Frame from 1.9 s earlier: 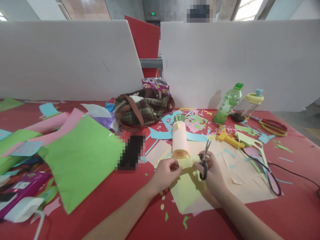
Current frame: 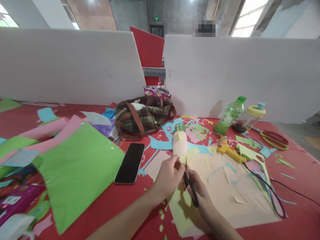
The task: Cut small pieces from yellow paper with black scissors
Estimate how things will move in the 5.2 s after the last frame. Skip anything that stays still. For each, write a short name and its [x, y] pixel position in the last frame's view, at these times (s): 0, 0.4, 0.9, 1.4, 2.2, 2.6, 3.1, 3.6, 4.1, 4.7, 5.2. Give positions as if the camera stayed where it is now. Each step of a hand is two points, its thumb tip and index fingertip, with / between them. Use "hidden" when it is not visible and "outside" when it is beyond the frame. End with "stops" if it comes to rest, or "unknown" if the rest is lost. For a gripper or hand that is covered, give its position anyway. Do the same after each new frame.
black-handled scissors: [188, 179] [188, 177] [188, 177] [188, 175] [189, 176] [188, 176] [186, 178] [184, 181] [188, 179] [193, 188] [198, 181]
yellow paper strip: [189, 155] [188, 154] [187, 154] [187, 154] [188, 155] [189, 156] [188, 159] [186, 163] [178, 150] [184, 182] [187, 181]
left hand: [183, 164]/[182, 170] [183, 164]/[183, 170] [183, 165]/[184, 169] [183, 164]/[183, 169] [184, 165]/[184, 170] [182, 166]/[184, 169] [180, 166]/[180, 170] [175, 169]/[173, 173] [173, 158]/[172, 162] [174, 192]/[174, 193] [180, 185]/[179, 188]
right hand: [187, 183]/[184, 174] [189, 184]/[185, 176] [190, 184]/[185, 179] [189, 184]/[184, 178] [190, 184]/[185, 179] [189, 186]/[184, 179] [188, 189]/[183, 179] [185, 192]/[181, 182] [189, 192]/[185, 177] [183, 191]/[189, 180] [186, 185]/[193, 176]

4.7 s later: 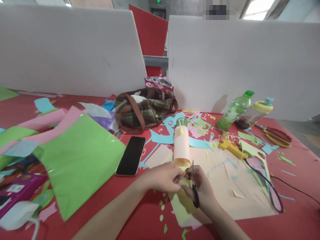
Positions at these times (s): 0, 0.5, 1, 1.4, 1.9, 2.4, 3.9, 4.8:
black-handled scissors: [194, 183] [199, 176] [201, 172] [206, 171] [189, 177] [189, 177] [192, 176] [191, 175]
yellow paper strip: [185, 176] [188, 175] [191, 173] [183, 153] [185, 152] [186, 152] [196, 163] [196, 164]
left hand: [175, 186]/[175, 187] [181, 179]/[180, 182] [187, 175]/[181, 179] [176, 152]/[174, 159] [179, 153]/[178, 161] [180, 154]/[178, 162] [189, 165]/[186, 173] [187, 164]/[183, 172]
right hand: [183, 185]/[190, 174] [187, 179]/[194, 171] [190, 175]/[197, 168] [197, 171]/[202, 161] [188, 187]/[184, 177] [187, 186]/[183, 177] [191, 182]/[186, 172] [191, 183]/[185, 176]

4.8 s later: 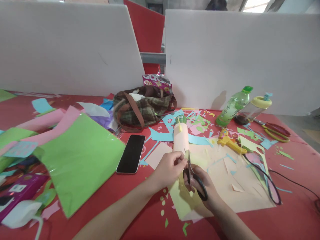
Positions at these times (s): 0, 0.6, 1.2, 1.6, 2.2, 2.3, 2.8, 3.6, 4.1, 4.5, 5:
black-handled scissors: [190, 171] [189, 173] [187, 174] [186, 173] [196, 169] [198, 169] [196, 170] [205, 166] [205, 166] [201, 165] [188, 170]
small yellow paper piece: hidden hidden [180, 158] [179, 158] [183, 172] [185, 174] [186, 177] [191, 169] [193, 168] [190, 165] [182, 156]
left hand: [186, 160]/[182, 169] [183, 161]/[180, 170] [180, 163]/[173, 168] [180, 161]/[172, 166] [181, 173]/[175, 178] [182, 177]/[175, 180] [184, 182]/[176, 183] [192, 171]/[186, 175] [194, 170]/[188, 176] [189, 165]/[186, 171] [182, 155]/[180, 161]
right hand: [190, 178]/[185, 172] [188, 181]/[183, 175] [187, 184]/[183, 177] [186, 183]/[182, 177] [189, 179]/[190, 166] [187, 177]/[192, 165] [185, 180]/[190, 168] [193, 170]/[201, 162] [194, 169]/[202, 161] [191, 169]/[196, 161] [191, 186]/[183, 164]

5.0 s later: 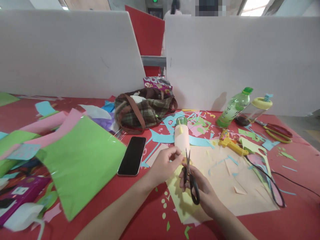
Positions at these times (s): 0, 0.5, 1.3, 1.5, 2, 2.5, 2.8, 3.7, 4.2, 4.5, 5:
black-handled scissors: [189, 172] [190, 173] [192, 172] [192, 172] [192, 171] [191, 171] [189, 172] [199, 173] [200, 173] [203, 173] [205, 171]
small yellow paper piece: [183, 158] [186, 158] [188, 159] [188, 159] [188, 158] [186, 159] [185, 159] [186, 175] [187, 180] [189, 177] [193, 173]
left hand: [183, 156]/[182, 163] [185, 161]/[184, 168] [188, 161]/[188, 169] [188, 161]/[188, 169] [187, 161]/[188, 169] [186, 161]/[185, 168] [184, 162]/[185, 169] [184, 176]/[180, 182] [184, 183]/[180, 186] [185, 178]/[184, 184] [191, 174]/[189, 181]
right hand: [193, 188]/[184, 166] [198, 190]/[185, 166] [200, 186]/[187, 166] [200, 184]/[187, 166] [198, 182]/[186, 167] [198, 187]/[185, 169] [197, 188]/[183, 170] [193, 184]/[193, 169] [188, 182]/[193, 171] [190, 178]/[196, 168] [193, 174]/[200, 166]

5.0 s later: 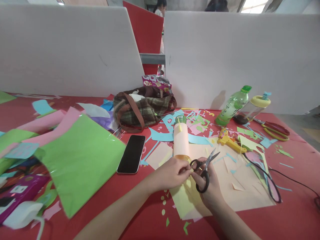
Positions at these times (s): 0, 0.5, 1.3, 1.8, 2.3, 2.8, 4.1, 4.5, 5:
black-handled scissors: [204, 168] [191, 168] [189, 170] [189, 169] [189, 169] [187, 171] [200, 170] [200, 169] [189, 169]
small yellow paper piece: [192, 170] [183, 157] [185, 156] [186, 156] [185, 156] [182, 157] [187, 174] [188, 174] [182, 155]
left hand: [190, 172]/[187, 179] [181, 156]/[179, 163] [183, 160]/[182, 166] [183, 159]/[183, 165] [183, 159]/[183, 165] [181, 159]/[177, 166] [181, 176]/[180, 181] [186, 176]/[183, 182] [182, 154]/[181, 162]
right hand: [192, 172]/[199, 163] [192, 176]/[186, 163] [193, 181]/[182, 168] [193, 180]/[183, 167] [191, 179]/[183, 167] [188, 182]/[182, 170] [187, 176]/[193, 165] [188, 174]/[194, 165] [191, 179]/[184, 163]

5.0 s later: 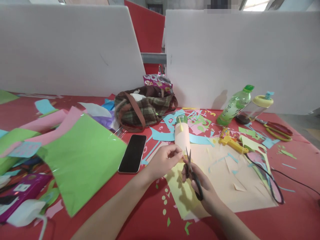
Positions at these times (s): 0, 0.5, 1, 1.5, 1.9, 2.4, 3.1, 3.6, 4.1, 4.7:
black-handled scissors: [190, 169] [190, 170] [191, 170] [191, 171] [191, 171] [191, 170] [189, 171] [198, 170] [200, 171] [202, 170]
small yellow paper piece: [183, 155] [186, 157] [188, 157] [189, 158] [189, 157] [188, 157] [185, 158] [186, 169] [188, 177] [189, 175]
left hand: [183, 154]/[183, 162] [185, 159]/[186, 166] [186, 159]/[186, 167] [188, 161]/[187, 168] [188, 160]/[187, 168] [188, 159]/[188, 167] [183, 161]/[183, 169] [183, 168]/[181, 176] [184, 179]/[180, 187] [184, 174]/[186, 182]
right hand: [193, 179]/[185, 163] [195, 183]/[184, 166] [196, 182]/[186, 167] [197, 181]/[187, 168] [195, 180]/[185, 170] [195, 180]/[185, 166] [193, 183]/[183, 170] [193, 179]/[193, 164] stops

